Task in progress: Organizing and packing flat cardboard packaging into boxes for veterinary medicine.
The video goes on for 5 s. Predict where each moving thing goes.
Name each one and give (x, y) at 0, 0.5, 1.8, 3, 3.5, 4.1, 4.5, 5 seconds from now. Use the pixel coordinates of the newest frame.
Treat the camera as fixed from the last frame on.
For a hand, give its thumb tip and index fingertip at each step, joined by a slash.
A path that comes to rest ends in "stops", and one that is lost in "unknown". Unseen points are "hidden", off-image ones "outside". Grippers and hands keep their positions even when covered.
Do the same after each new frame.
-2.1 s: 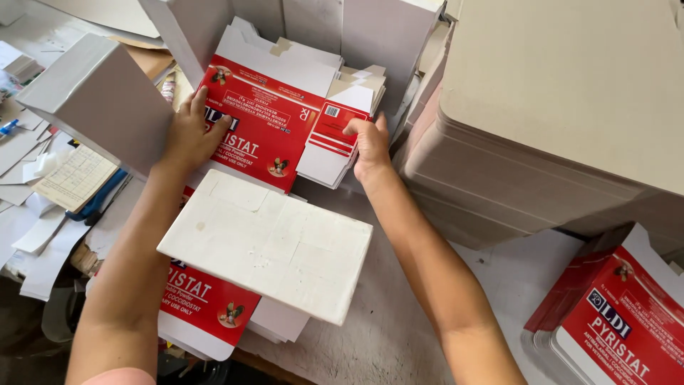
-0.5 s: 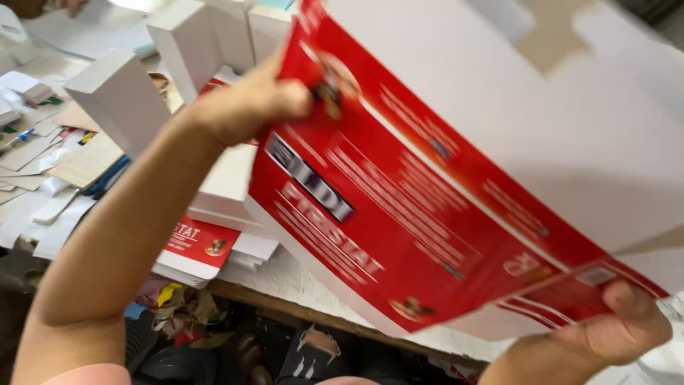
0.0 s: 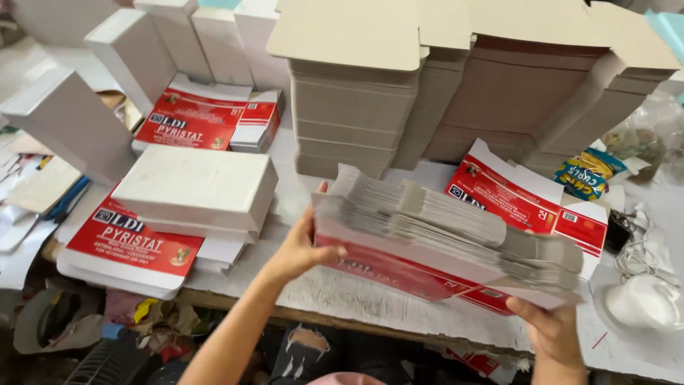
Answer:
bundle of flat red Pyristat cartons: (438, 248) (426, 240) (488, 239) (531, 209) (536, 212) (521, 193) stops
left hand: (347, 251)/(336, 188) (348, 244)/(335, 182) (433, 182)/(420, 176) (484, 146)/(487, 165) (485, 146)/(479, 145) (430, 177)/(433, 166) (169, 121)/(189, 109) (160, 108)/(137, 98)
right hand: (510, 294)/(530, 250) (497, 293)/(507, 259) (576, 278)/(590, 255) (613, 210)/(605, 219) (626, 202)/(634, 215) (645, 174)/(666, 157) (360, 139)/(341, 137) (269, 113)/(271, 114)

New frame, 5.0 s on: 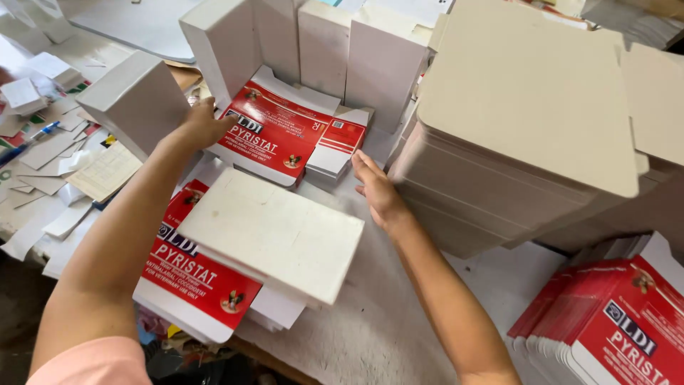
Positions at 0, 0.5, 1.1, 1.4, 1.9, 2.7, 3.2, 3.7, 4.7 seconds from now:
bundle of flat red Pyristat cartons: (286, 130) (292, 130) (293, 127) (280, 70) (461, 132) (540, 384) (499, 369) (509, 347) outside
left hand: (235, 122)/(211, 104) (244, 128)/(222, 118) (243, 116)/(226, 119) (207, 49)/(244, 82) outside/(422, 24) (422, 357)/(409, 287) outside/(399, 302) (410, 369)/(403, 321) (647, 297)/(602, 294)
right hand: (358, 162)/(355, 155) (350, 147)/(353, 149) (341, 130)/(352, 121) (325, 105)/(348, 69) (670, 205)/(657, 137) outside outside outside outside

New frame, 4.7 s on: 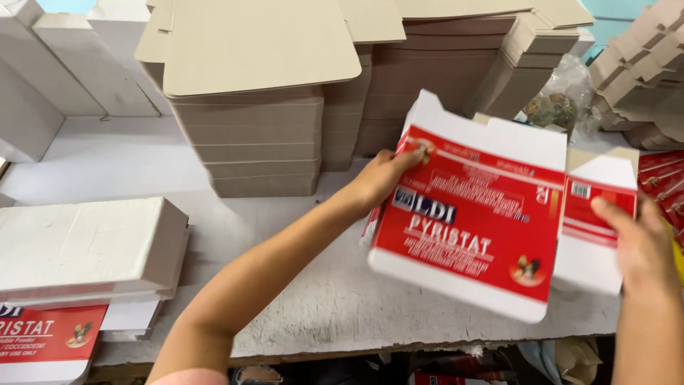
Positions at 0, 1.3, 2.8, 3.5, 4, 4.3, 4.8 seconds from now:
bundle of flat red Pyristat cartons: (497, 209) (490, 196) (494, 198) (496, 195) (499, 194) (481, 185) (481, 185)
left hand: (417, 154)/(408, 168) (402, 230)/(391, 178) (376, 223)/(382, 207) (439, 241)/(399, 189) (434, 236)/(400, 184) (398, 229)/(352, 185) (214, 62)/(152, 39)
right hand: (601, 202)/(610, 187) (576, 180)/(572, 186) (460, 285)/(500, 273) (467, 283)/(516, 283) (468, 278)/(524, 280) (479, 282)/(536, 287) (524, 306)/(565, 306)

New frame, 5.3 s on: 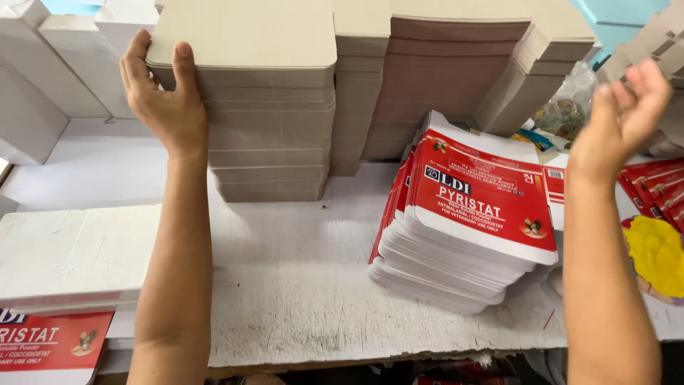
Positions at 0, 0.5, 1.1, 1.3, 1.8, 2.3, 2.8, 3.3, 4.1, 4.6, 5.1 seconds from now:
bundle of flat red Pyristat cartons: (53, 342) (53, 342) (53, 342) (53, 342) (53, 342) (53, 342) (53, 342) (53, 342) (53, 342) (53, 342) outside
white rectangular block: (77, 252) (77, 252) (77, 252) (77, 252) (77, 252) (77, 252) (34, 283) (49, 301) outside stops
white rectangular block: (73, 301) (73, 301) (73, 301) (73, 301) (73, 301) (73, 301) (73, 301) (73, 301) (73, 301) (140, 297) (278, 330)
bunch of beige cardboard blanks: (337, 30) (339, 17) (160, 87) stops
left hand: (183, 45)/(151, 36) (146, 52)/(132, 36) (150, 91)/(108, 65) (284, 224)/(256, 188) (314, 334)/(322, 303) outside outside (9, 348)/outside outside (6, 294)/outside (2, 308)/outside
right hand: (603, 98)/(643, 70) (583, 40)/(585, 31) (566, 46)/(573, 29) (513, 104)/(512, 79) (356, 334)/(333, 320) (316, 332)/(309, 290) (30, 342)/outside (120, 337)/(81, 234) (139, 361)/(105, 261) (182, 343)/(158, 249) (228, 370)/(264, 282)

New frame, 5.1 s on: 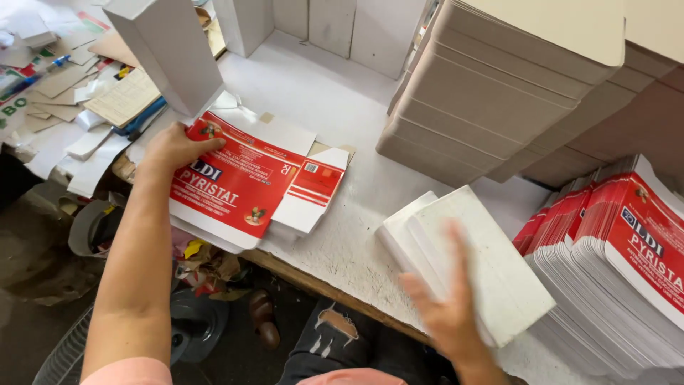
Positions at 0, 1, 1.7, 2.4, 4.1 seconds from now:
bundle of flat red Pyristat cartons: (248, 180) (252, 198) (276, 149) (276, 141) outside
left hand: (223, 143)/(187, 133) (178, 212)/(153, 186) (211, 171)/(202, 145) (221, 169)/(209, 140) outside
right hand: (402, 272)/(449, 221) (368, 177)/(360, 174) (360, 184)/(363, 157) (351, 173)/(359, 150) outside

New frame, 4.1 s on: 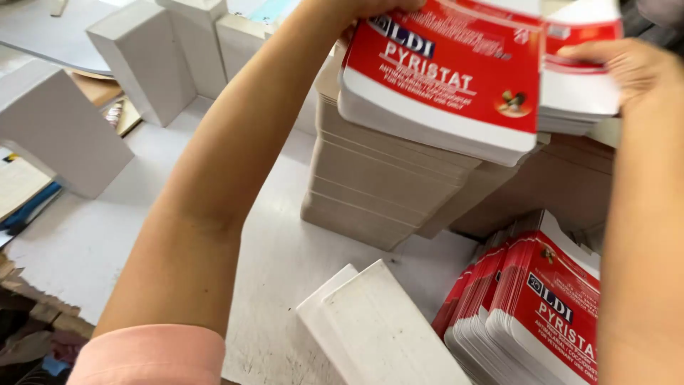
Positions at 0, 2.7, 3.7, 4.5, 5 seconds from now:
bundle of flat red Pyristat cartons: (470, 64) (478, 106) (478, 106) hidden hidden
white rectangular block: (329, 310) (329, 310) (194, 266) (164, 335) (164, 335)
single flat red Pyristat carton: hidden hidden (631, 340) outside outside
left hand: (409, 4)/(383, 10) (408, 188)/(414, 131) (213, 313)/(234, 229) (340, 363)/(372, 359) (241, 379)/(261, 378)

